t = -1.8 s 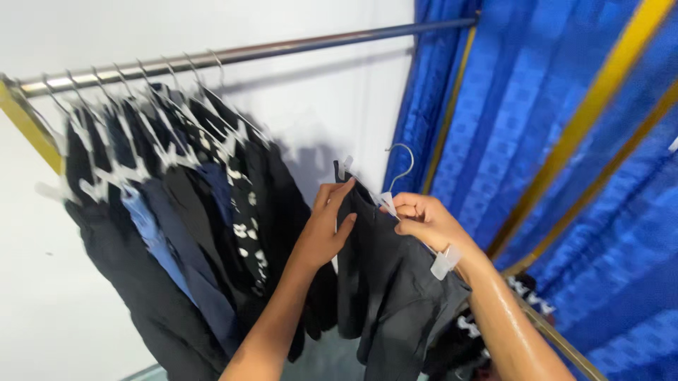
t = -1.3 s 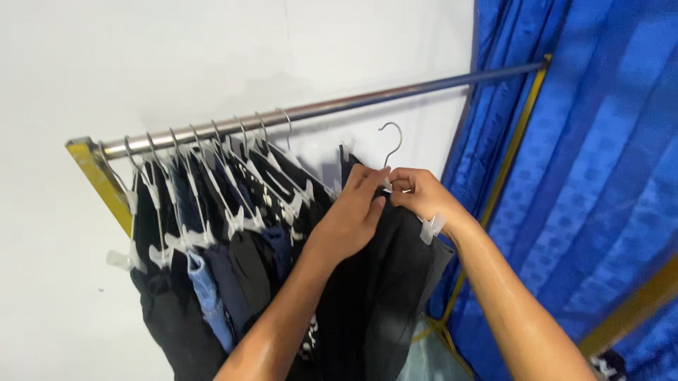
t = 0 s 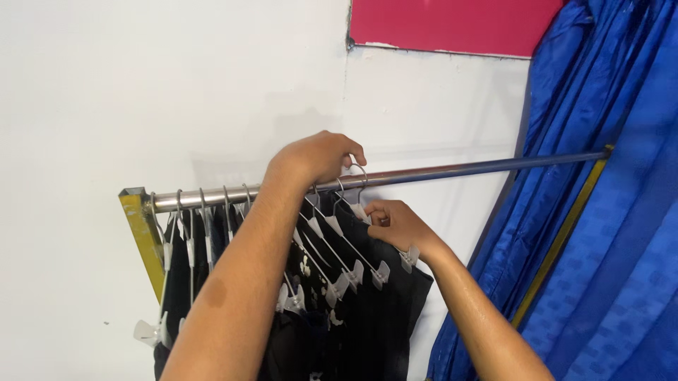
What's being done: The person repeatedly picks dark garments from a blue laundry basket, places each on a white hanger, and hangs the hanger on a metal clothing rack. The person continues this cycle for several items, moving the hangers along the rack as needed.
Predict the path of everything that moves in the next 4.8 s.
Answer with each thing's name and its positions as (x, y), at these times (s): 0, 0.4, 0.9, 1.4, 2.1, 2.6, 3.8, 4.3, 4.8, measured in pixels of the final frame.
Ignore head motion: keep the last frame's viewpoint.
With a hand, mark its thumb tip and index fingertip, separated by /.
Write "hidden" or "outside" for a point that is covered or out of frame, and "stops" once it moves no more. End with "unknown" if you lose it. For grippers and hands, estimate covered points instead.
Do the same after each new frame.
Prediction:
dark grey shorts on a white clip hanger: (400, 291) (400, 300) (396, 318) (397, 319) (399, 326) (385, 329) (401, 328) (404, 327) (400, 380)
left hand: (334, 165)/(359, 164) (341, 196)/(355, 170) (338, 193)/(355, 170) (341, 196)/(348, 171) (340, 192)/(350, 171) (337, 195)/(348, 169) (306, 208)/(298, 178) (301, 211)/(283, 182) (417, 331)/(418, 293)
right hand: (370, 232)/(363, 224) (368, 239)/(357, 229) (362, 243)/(358, 231) (364, 201)/(371, 195) (368, 248)/(371, 234) (366, 247)/(361, 232) (345, 204)/(341, 170) (331, 200)/(329, 172) (412, 267)/(403, 252)

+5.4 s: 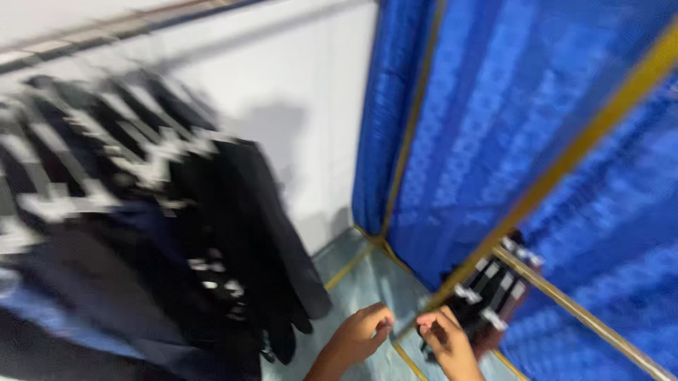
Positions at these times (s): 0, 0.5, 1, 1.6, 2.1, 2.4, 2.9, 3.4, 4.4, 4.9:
left hand: (387, 329)/(387, 323) outside outside outside outside outside outside outside outside outside
right hand: (420, 330)/(418, 323) outside outside outside outside outside outside outside outside outside

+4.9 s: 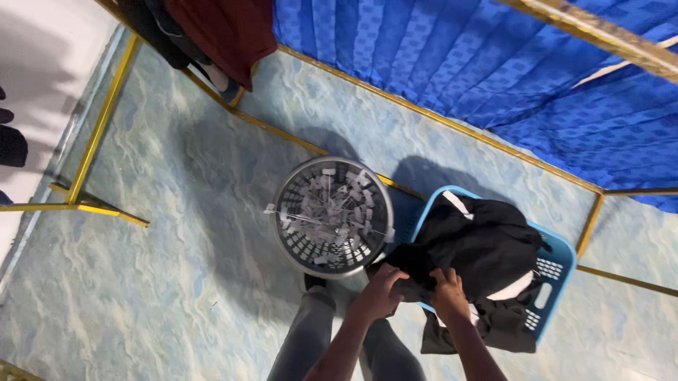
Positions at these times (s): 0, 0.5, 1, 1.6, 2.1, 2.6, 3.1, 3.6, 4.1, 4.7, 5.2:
black shorts: (409, 271) (378, 261) (378, 261) (378, 261) (378, 261) (378, 261) (378, 261) (378, 261) (390, 253) (398, 270) (402, 275)
white clip hanger: hidden hidden hidden hidden hidden (343, 218) (347, 214) (341, 205) (349, 237) (374, 259) (392, 271)
left hand: (402, 297)/(406, 276) (338, 231)/(340, 226) (351, 229)/(351, 225) (333, 219)/(333, 210) (327, 209)/(322, 191) (323, 207)/(313, 192) (350, 222)/(350, 212) (345, 224)/(346, 218) (341, 233)/(343, 234) (344, 242)/(350, 230) (348, 241)/(351, 229)
right hand: (438, 291)/(432, 273) (363, 219)/(355, 200) (359, 206)/(354, 197) (352, 207)/(353, 207) (357, 227)/(357, 225) (361, 216)/(362, 214) (357, 230)/(356, 232) (349, 218)/(350, 217) (366, 257)/(367, 252) (376, 262)/(380, 258) (397, 279)/(400, 277)

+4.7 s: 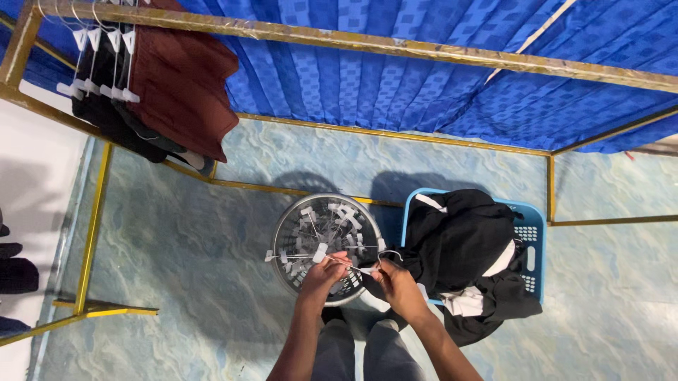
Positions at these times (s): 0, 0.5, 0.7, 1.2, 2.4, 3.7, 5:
black shorts: (394, 275) (404, 280) (428, 280) (454, 284) (430, 289) (447, 287) (505, 291)
white clip hanger: (371, 272) (389, 277) (391, 275) (422, 259) (430, 261) (467, 276) (525, 276)
left hand: (342, 266)/(344, 255) (345, 264)/(345, 253) (393, 282)/(393, 268) (420, 257)/(424, 252) (433, 264)/(432, 255) (425, 279)/(417, 275) (473, 274)/(472, 270)
right hand: (372, 274)/(375, 270) (393, 282)/(396, 279) (402, 278)/(405, 277) (486, 258)/(483, 254) (434, 273)/(435, 280) (470, 287)/(468, 274) (522, 279)/(528, 282)

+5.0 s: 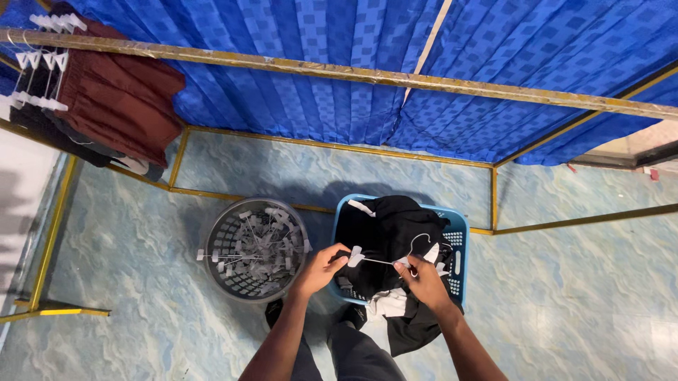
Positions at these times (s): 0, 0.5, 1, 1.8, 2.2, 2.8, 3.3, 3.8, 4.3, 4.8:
black shorts: (371, 273) (371, 271) (365, 267) (363, 269) (362, 269) (363, 266) (362, 267) (359, 267) (357, 259) (351, 259)
white clip hanger: (400, 262) (398, 257) (392, 248) (397, 248) (392, 243) (395, 242) (391, 240) (385, 243) (376, 230) (368, 228)
left hand: (347, 258)/(350, 256) (353, 256)/(346, 251) (346, 248)/(339, 246) (347, 254)/(344, 250) (346, 252)/(343, 250) (344, 248)/(340, 249) (346, 245)/(345, 245) (345, 252)/(340, 246) (341, 239)/(334, 235) (322, 235)/(318, 231)
right hand: (395, 265)/(405, 269) (389, 260)/(406, 257) (375, 245)/(398, 236) (362, 246)/(365, 238) (355, 244)/(358, 240) (357, 239)/(361, 236) (357, 243)/(361, 240) (350, 247)/(350, 239) (367, 267)/(362, 251) (381, 269)/(385, 257)

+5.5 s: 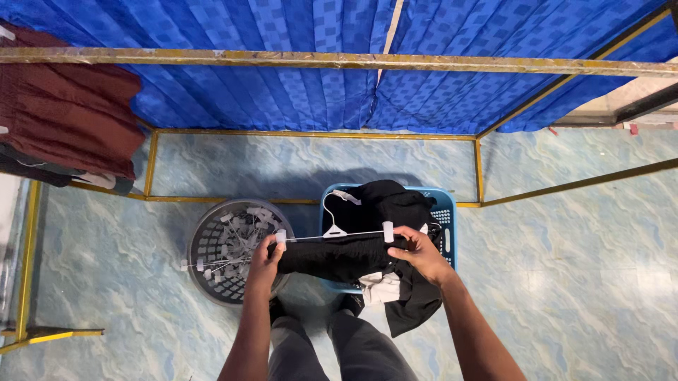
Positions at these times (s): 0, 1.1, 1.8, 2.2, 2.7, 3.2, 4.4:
black shorts: (335, 259) (323, 265) (328, 257) (326, 254) (323, 250) (349, 249) (298, 265)
white clip hanger: (335, 233) (325, 249) (325, 243) (326, 242) (326, 238) (337, 229) (300, 250)
left hand: (281, 243)/(276, 237) (380, 231)/(376, 230) (376, 229)/(372, 226) (380, 227)/(372, 225) (379, 230)/(373, 226) (355, 237)/(348, 243) (301, 256)/(301, 252)
right hand: (389, 250)/(387, 239) (380, 250)/(377, 246) (382, 251)/(384, 246) (383, 247)/(389, 239) (380, 247)/(388, 226) (382, 241)/(385, 233) (310, 265)/(315, 248)

